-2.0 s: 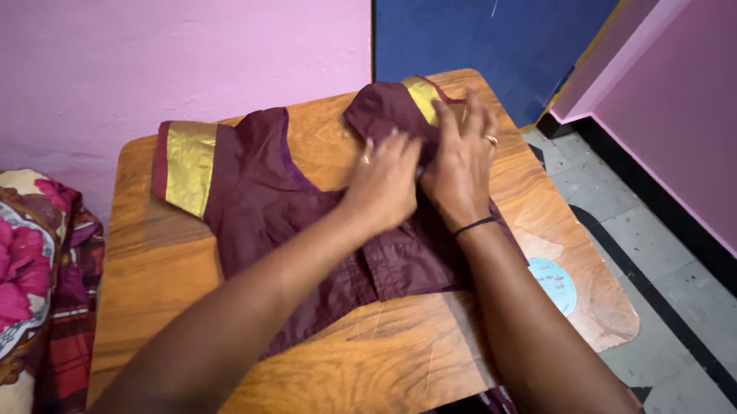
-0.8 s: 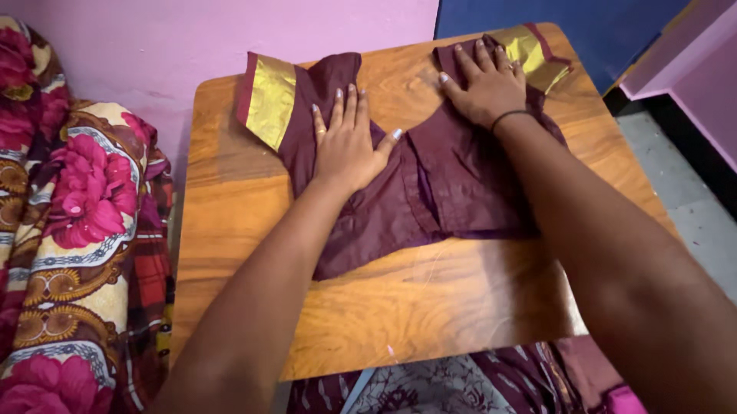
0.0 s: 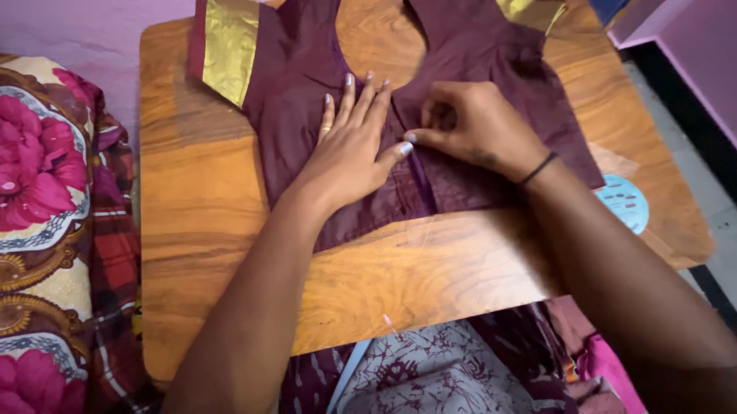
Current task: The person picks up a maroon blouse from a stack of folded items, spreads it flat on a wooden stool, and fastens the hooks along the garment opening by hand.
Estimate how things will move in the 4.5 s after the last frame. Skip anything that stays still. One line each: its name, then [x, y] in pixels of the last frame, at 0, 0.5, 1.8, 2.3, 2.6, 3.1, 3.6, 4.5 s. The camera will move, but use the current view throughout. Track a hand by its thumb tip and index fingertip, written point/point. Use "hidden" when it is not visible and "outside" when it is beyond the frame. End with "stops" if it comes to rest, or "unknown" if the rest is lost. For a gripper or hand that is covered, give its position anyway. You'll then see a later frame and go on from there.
left hand: [406, 149]/[384, 85] [406, 157]/[374, 140] [402, 221]/[391, 179] [394, 192]/[390, 187] [344, 145]/[327, 118] [362, 199]/[323, 92] [379, 177]/[350, 86] [385, 181]/[367, 89]
right hand: [413, 139]/[429, 122] [422, 151]/[431, 117] [421, 145]/[435, 120] [428, 143]/[431, 130] [434, 156]/[441, 140] [464, 200]/[439, 165] [429, 127]/[404, 126] [423, 142]/[422, 107]

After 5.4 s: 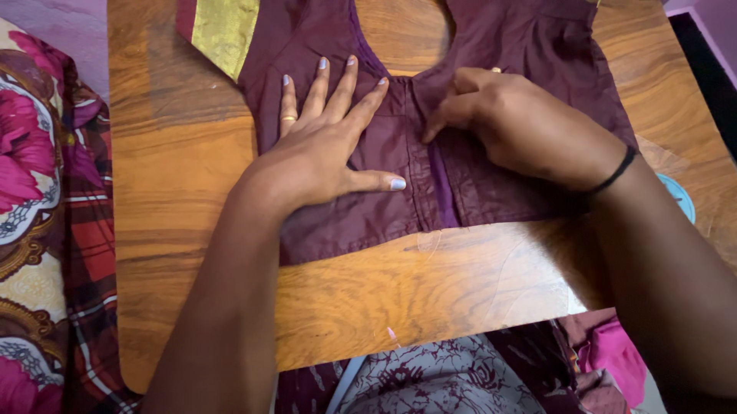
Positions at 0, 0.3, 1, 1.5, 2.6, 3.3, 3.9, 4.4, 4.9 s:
left hand: [397, 192]/[380, 83] [398, 191]/[383, 82] [403, 168]/[380, 81] [402, 171]/[380, 81] stops
right hand: [466, 126]/[431, 131] [458, 122]/[446, 121] [446, 123]/[438, 88] [456, 121]/[459, 106] [433, 104]/[433, 82] [447, 92]/[440, 73] [483, 97]/[465, 63] [488, 91]/[473, 67] [473, 128]/[459, 104]

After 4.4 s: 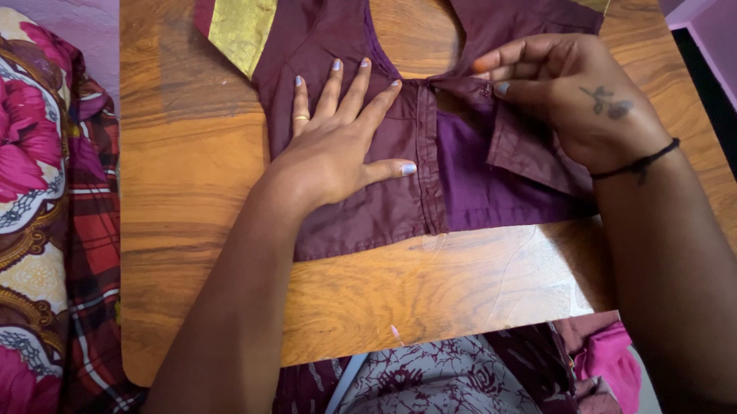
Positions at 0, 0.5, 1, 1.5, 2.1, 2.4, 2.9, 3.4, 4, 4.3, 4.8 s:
right hand: [501, 93]/[487, 69] [484, 129]/[471, 106] [481, 139]/[459, 139] [504, 122]/[496, 121] [506, 120]/[515, 141] [528, 98]/[547, 118] [527, 153]/[560, 176] [496, 152]/[491, 135] [444, 199]/[473, 152] [470, 178]/[469, 154] [527, 127]/[519, 106]

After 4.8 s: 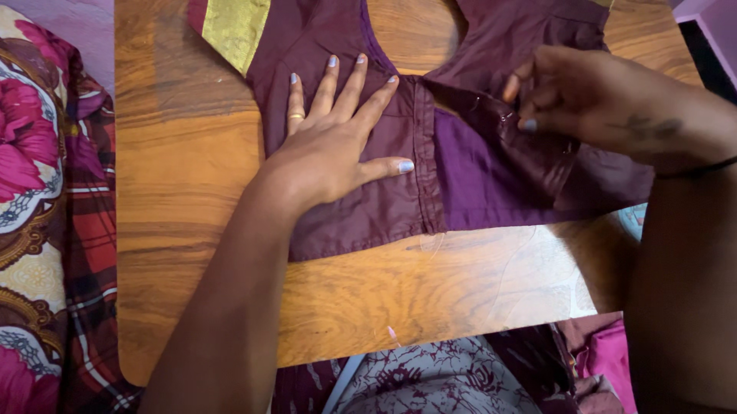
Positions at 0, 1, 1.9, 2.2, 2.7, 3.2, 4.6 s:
right hand: [525, 122]/[517, 100] [515, 141]/[483, 133] [429, 146]/[451, 104] [457, 127]/[446, 90] [438, 128]/[435, 106] [434, 121]/[429, 102] [427, 121]/[425, 107]

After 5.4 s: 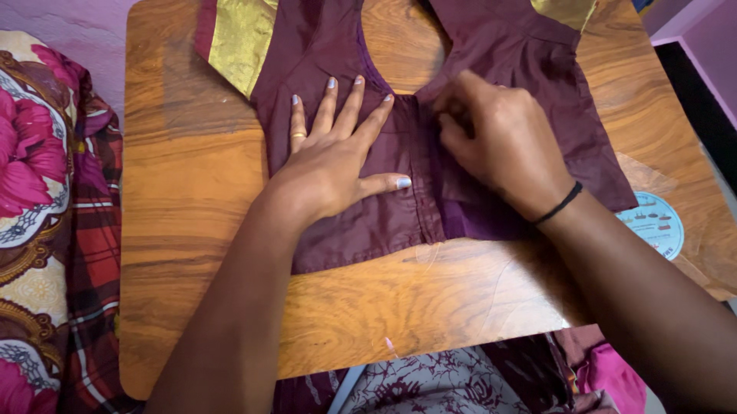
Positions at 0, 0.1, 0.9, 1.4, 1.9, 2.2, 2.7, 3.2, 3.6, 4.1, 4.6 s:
left hand: [404, 188]/[388, 97] [403, 188]/[387, 97] [386, 137]/[415, 111] [395, 146]/[399, 85] [414, 158]/[381, 74] [412, 159]/[376, 69] [414, 160]/[377, 69] [414, 159]/[378, 68] stops
right hand: [446, 118]/[448, 102] [460, 106]/[456, 90] [457, 116]/[450, 94] [432, 122]/[429, 99] [424, 121]/[425, 107] [413, 132]/[411, 112] [428, 140]/[430, 135] [439, 145]/[430, 137] [434, 155]/[431, 150] [432, 151]/[433, 148] [439, 158]/[425, 135]

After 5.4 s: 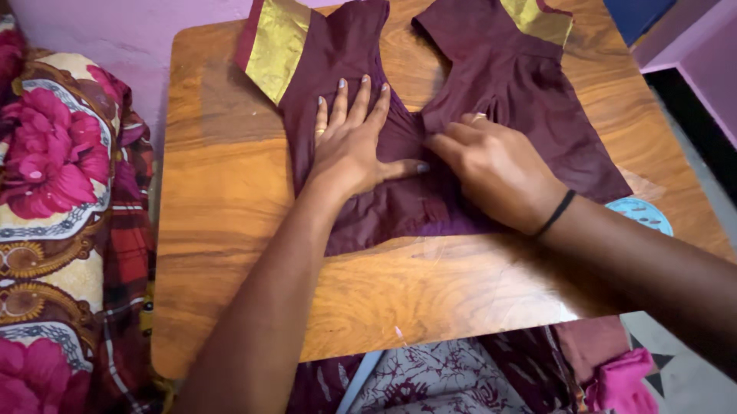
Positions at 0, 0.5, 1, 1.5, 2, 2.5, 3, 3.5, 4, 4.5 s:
left hand: [423, 173]/[383, 84] [423, 170]/[385, 82] [425, 171]/[386, 83] [403, 120]/[395, 89] [444, 157]/[426, 115] [427, 141]/[435, 115] [436, 154]/[431, 151] [436, 145]/[425, 146] [432, 145]/[423, 106] [435, 133]/[415, 101]
right hand: [456, 165]/[437, 146] [449, 169]/[445, 159] [447, 157]/[452, 159] [455, 156]/[451, 137] [460, 142]/[454, 128] [457, 149]/[454, 126] [462, 150]/[450, 136] [463, 146]/[447, 138] [455, 150]/[451, 140] [459, 146]/[455, 138]

